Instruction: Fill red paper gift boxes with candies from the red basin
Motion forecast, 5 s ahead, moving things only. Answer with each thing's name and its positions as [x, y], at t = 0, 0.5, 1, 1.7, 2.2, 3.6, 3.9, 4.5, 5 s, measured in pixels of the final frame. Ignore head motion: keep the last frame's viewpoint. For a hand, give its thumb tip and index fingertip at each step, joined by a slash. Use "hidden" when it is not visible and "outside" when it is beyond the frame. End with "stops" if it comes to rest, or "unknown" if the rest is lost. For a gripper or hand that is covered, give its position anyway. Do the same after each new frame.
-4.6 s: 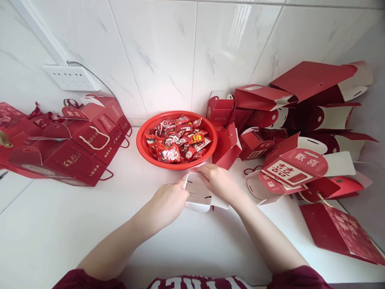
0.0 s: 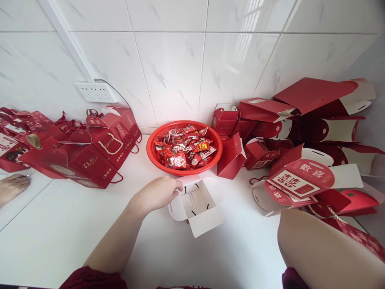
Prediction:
red candy packet with round white label: [195, 161] [195, 161] [195, 161] [195, 160] [200, 149] [201, 156] stops
left hand: [179, 191]/[182, 195] [180, 191]/[183, 194] [178, 191]/[185, 196] [184, 186]/[183, 194] [199, 147]/[200, 150] [197, 162]/[193, 168] [195, 162]/[193, 166] [195, 164]/[193, 166] [197, 163]/[196, 164]

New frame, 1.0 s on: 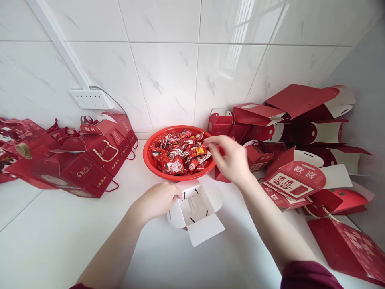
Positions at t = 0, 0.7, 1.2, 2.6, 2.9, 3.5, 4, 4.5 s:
red candy packet with round white label: [192, 166] [193, 165] [197, 155] [198, 162] stops
left hand: [176, 197]/[184, 202] [182, 192]/[181, 201] [196, 152]/[197, 156] [194, 168]/[191, 174] [193, 167]/[190, 171] stops
right hand: [203, 151]/[196, 148] [194, 161]/[193, 162] [205, 161]/[204, 159] [204, 158]/[200, 163] [204, 159]/[199, 162] [201, 162]/[196, 166] [203, 160]/[198, 165] [204, 160]/[200, 165]

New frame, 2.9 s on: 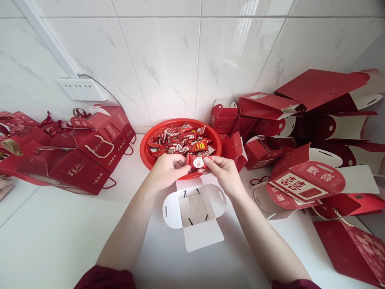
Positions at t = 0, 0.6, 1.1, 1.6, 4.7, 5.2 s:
red candy packet with round white label: [197, 162] [195, 165] [196, 164] [197, 163] [195, 222] [197, 220]
right hand: [204, 158]/[199, 162] [201, 162]/[195, 165] [203, 161]/[197, 165] [205, 160]/[200, 165] [191, 214]/[194, 217] [197, 200]/[202, 210]

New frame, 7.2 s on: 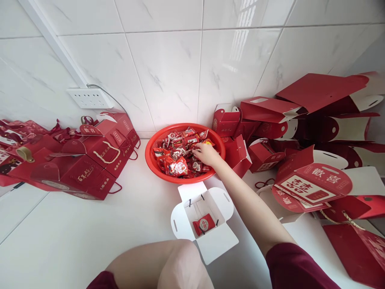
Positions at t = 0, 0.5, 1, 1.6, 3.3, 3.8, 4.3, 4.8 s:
dark red candy packet with white emblem: [197, 166] [197, 166] [197, 166] [197, 166] [196, 165] [202, 159] [209, 161] [205, 161]
left hand: [166, 272]/[154, 270] [171, 255]/[179, 233] [174, 267]/[170, 261] [182, 258]/[187, 246] unknown
right hand: [194, 150]/[194, 152] [196, 144]/[196, 146] [196, 144]/[196, 147] [195, 145]/[197, 149] [195, 166]/[194, 162] [202, 161]/[199, 157] [218, 163]/[214, 153] [213, 162]/[210, 163]

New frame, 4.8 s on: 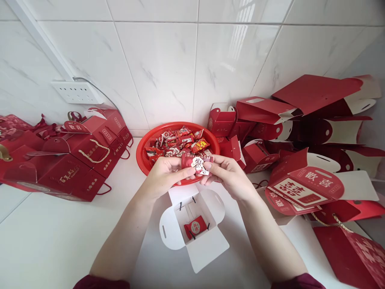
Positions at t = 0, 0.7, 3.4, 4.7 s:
dark red candy packet with white emblem: [196, 164] [199, 152] hidden [184, 214]
left hand: [197, 170]/[198, 167] [194, 162]/[199, 162] [178, 200]/[183, 185] [170, 181]/[176, 177]
right hand: [205, 165]/[202, 167] [201, 180]/[189, 177] unknown

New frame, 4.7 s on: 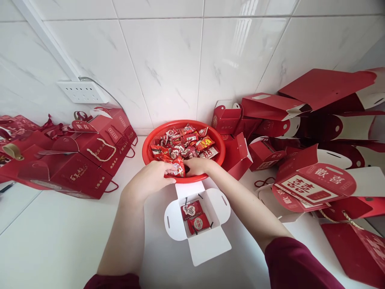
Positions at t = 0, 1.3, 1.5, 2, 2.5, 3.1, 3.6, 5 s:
red candy packet with black and white print: hidden [191, 154] [195, 157] [190, 160] [192, 163] [190, 161] [190, 163] [194, 163]
left hand: [177, 178]/[182, 174] [183, 178]/[181, 174] [191, 165]/[187, 167] [188, 152]/[186, 155] [189, 151]/[190, 161] [186, 150]/[185, 162] [188, 152]/[184, 166] [190, 154]/[191, 160]
right hand: [185, 177]/[182, 169] [193, 148]/[193, 150] [201, 150]/[201, 152] [191, 175]/[188, 166] [194, 176]/[191, 169] [199, 175]/[188, 168] [196, 166]/[183, 166] [203, 174]/[199, 161]

